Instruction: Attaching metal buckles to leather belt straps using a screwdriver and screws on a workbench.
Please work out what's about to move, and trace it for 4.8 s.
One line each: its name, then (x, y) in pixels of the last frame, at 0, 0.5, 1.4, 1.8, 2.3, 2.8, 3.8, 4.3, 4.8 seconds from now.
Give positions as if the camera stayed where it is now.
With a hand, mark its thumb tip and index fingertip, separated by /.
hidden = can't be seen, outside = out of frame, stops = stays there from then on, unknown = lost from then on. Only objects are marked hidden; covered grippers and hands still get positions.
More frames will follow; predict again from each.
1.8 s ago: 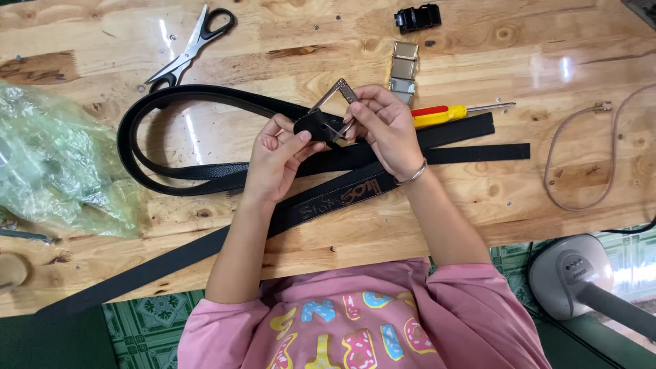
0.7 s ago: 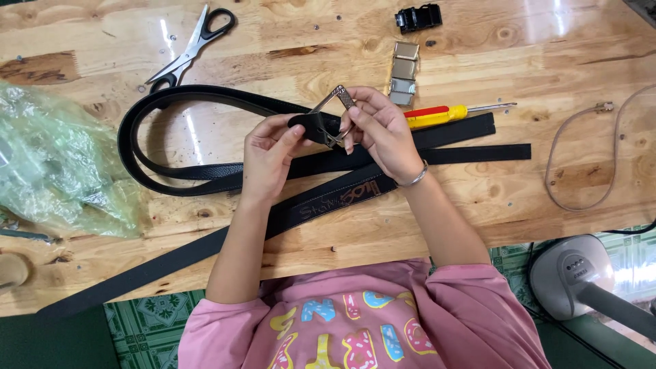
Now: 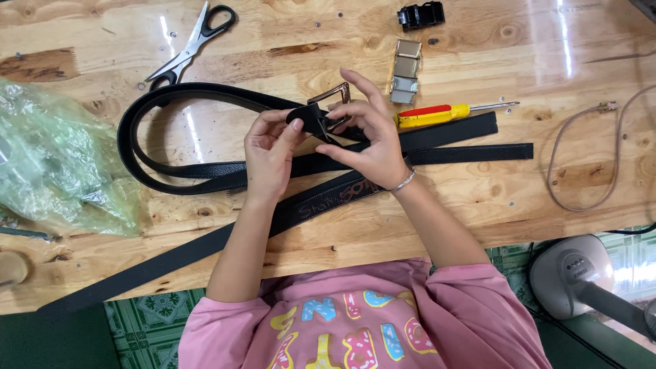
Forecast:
metal pin buckle with black leather tab: (322, 113) (321, 114) (324, 121) (336, 128) (326, 133) (325, 139) (333, 134) (436, 76) (398, 81)
black leather belt strap with engraved lettering: (334, 199) (334, 199) (334, 199) (334, 199) (334, 199) (334, 199) (334, 199) (380, 187) (349, 199)
left hand: (297, 123)/(293, 113) (294, 121)/(289, 113) (306, 128)/(301, 110) (318, 144)/(315, 113) (309, 131)/(306, 113) (306, 132)/(300, 113) (312, 136)/(306, 120) (392, 202)/(382, 168) (299, 210)/(296, 171)
right hand: (318, 144)/(332, 115) (343, 115)/(343, 117) (341, 111)/(346, 81) (329, 127)/(326, 112) (331, 134)/(338, 130) (337, 143)/(338, 143) (334, 140)/(349, 131) (429, 82)/(448, 81) (398, 84)/(421, 82)

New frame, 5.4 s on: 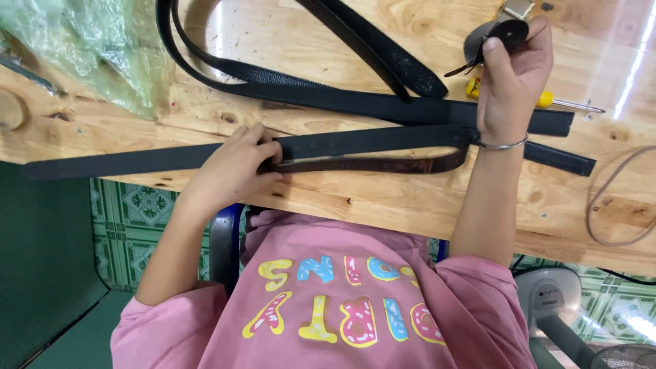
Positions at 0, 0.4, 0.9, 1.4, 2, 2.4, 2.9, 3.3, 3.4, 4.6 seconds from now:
metal pin buckle with black leather tab: (494, 42) (546, 77) (567, 88) (518, 111) (509, 116) (534, 129) (534, 120) (530, 130) (531, 129) (535, 112)
black leather belt strap with engraved lettering: (369, 164) (478, 169) (536, 143) (485, 66) (465, 49) (477, 47) (472, 94) (469, 100) (472, 100) (475, 120)
left hand: (279, 179)/(275, 162) (312, 257)/(367, 192) (470, 100)/(513, 40) (451, 116)/(491, 97) (464, 116)/(494, 132) (472, 117)/(511, 103) (488, 116)/(488, 96) (495, 122)/(525, 58) (499, 118)/(528, 47) (487, 98)/(516, 75)
right hand: (489, 37)/(516, 48) (537, 86)/(603, 95) (558, 97)/(600, 107) (502, 124)/(535, 128) (498, 137)/(539, 136) (496, 121)/(550, 139) (553, 141)/(559, 122) (513, 147)/(557, 107) (513, 145)/(557, 109) (534, 107)/(571, 82)

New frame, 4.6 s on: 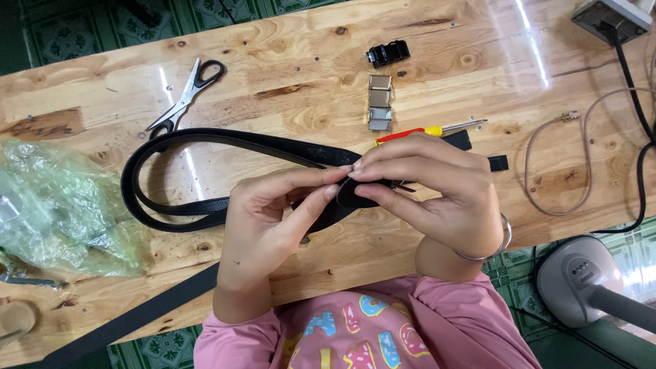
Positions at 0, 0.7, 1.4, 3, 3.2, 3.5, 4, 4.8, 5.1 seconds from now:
metal pin buckle with black leather tab: (361, 192) (368, 182) (399, 198) hidden (202, 184) (182, 218) (217, 270) (299, 227) (311, 211)
black leather belt strap with engraved lettering: (326, 213) (330, 204) (364, 227) hidden (328, 217) (314, 235) (290, 243) (271, 282) (287, 269)
small silver screw: (298, 69) (298, 69) (298, 69) hidden hidden hidden hidden (342, 53) (374, 206)
left hand: (336, 191)/(344, 172) (342, 199)/(335, 179) (353, 221)/(350, 194) unknown
right hand: (355, 191)/(359, 176) (358, 203)/(362, 162) (426, 197)/(443, 162) (461, 66)/(445, 50) (437, 65)/(442, 44) (431, 76)/(419, 67) (292, 72)/(292, 58) (353, 61)/(356, 55) (394, 224)/(389, 222)

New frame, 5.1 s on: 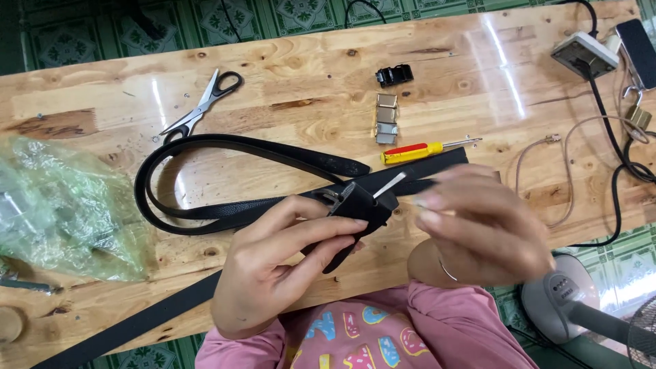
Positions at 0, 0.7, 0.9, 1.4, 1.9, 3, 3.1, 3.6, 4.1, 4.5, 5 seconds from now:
metal pin buckle with black leather tab: (361, 204) (363, 169) (360, 158) (364, 164) (361, 168) (364, 168) (363, 165) (373, 170) (383, 181) (390, 188) (388, 188)
black leather belt strap with engraved lettering: (338, 256) (367, 234) (367, 230) (366, 231) (365, 227) (361, 231) (362, 230) (366, 227) (361, 237) stops
left hand: (345, 239)/(360, 221) (362, 210)/(358, 183) (362, 205)/(348, 172) (363, 203)/(354, 158) (360, 204)/(354, 159) (360, 204)/(361, 161) (359, 200)/(360, 157) (368, 209)/(372, 167) (369, 221)/(376, 181) stops
right hand: (429, 220)/(429, 216) (376, 211)/(384, 205) (377, 208)/(374, 198) (384, 196)/(381, 191) (369, 194)/(397, 197) (377, 206)/(379, 188) (376, 204)/(372, 182) (377, 190)/(394, 170) (377, 214)/(372, 205) (378, 221)/(380, 197) (378, 214)/(372, 201)

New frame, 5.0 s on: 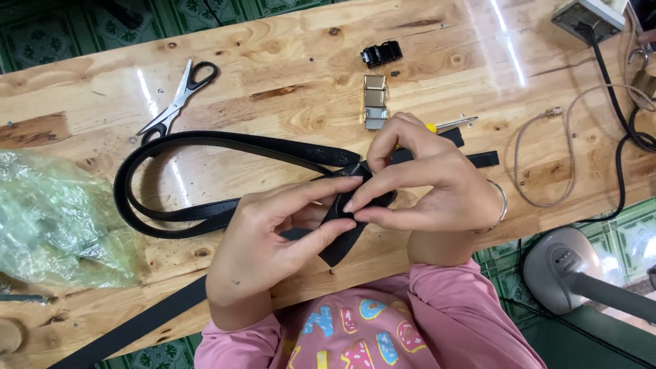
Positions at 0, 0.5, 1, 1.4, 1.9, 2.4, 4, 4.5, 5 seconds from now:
metal pin buckle with black leather tab: (367, 184) (324, 150) (310, 148) (313, 156) (319, 152) (313, 143) (322, 142) (339, 149) (338, 145)
black leather belt strap with engraved lettering: (343, 242) (354, 204) (353, 215) (347, 213) (349, 211) (348, 211) (356, 209) (361, 209) (363, 210)
yellow and red screwdriver: (432, 127) (432, 127) (405, 141) (509, 140) (507, 235) (497, 224) (500, 221) (515, 221) (512, 219)
small silver screw: hidden (317, 164) (301, 164) (307, 173) (315, 173) (312, 163) (324, 161) (337, 168) (337, 164)
left hand: (352, 223)/(355, 182) (320, 187)/(310, 140) (305, 181)/(291, 136) (309, 190)/(297, 145) (314, 186)/(301, 147) (311, 178)/(299, 139) (324, 175)/(317, 139) (334, 183)/(330, 146) (333, 180)/(330, 142)
right hand: (358, 214)/(349, 201) (410, 103)/(429, 92) (408, 154)/(398, 137) (482, 148)/(498, 118) (579, 285)/(518, 208) (514, 203)/(483, 206) (565, 224)/(540, 273) (625, 271)/(631, 249) (603, 277)/(638, 277)

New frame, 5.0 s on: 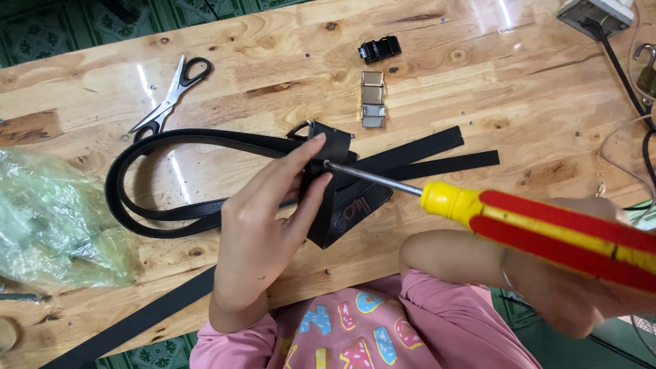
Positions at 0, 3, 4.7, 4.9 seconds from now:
metal pin buckle with black leather tab: (328, 144) (293, 131) (306, 127) (312, 129)
black leather belt strap with engraved lettering: (354, 210) (334, 211) (339, 212) (341, 213)
yellow and red screwdriver: (507, 220) (454, 184) (462, 181) (465, 183)
small silver screw: (327, 163) (293, 147) (305, 144) (312, 145)
left hand: (324, 179)/(319, 140) (297, 162)/(290, 123) (304, 156)/(301, 119) (311, 158)/(306, 120)
right hand: (601, 280)/(635, 281) (494, 201)/(613, 164) (502, 177)/(534, 149) (471, 238)/(537, 168)

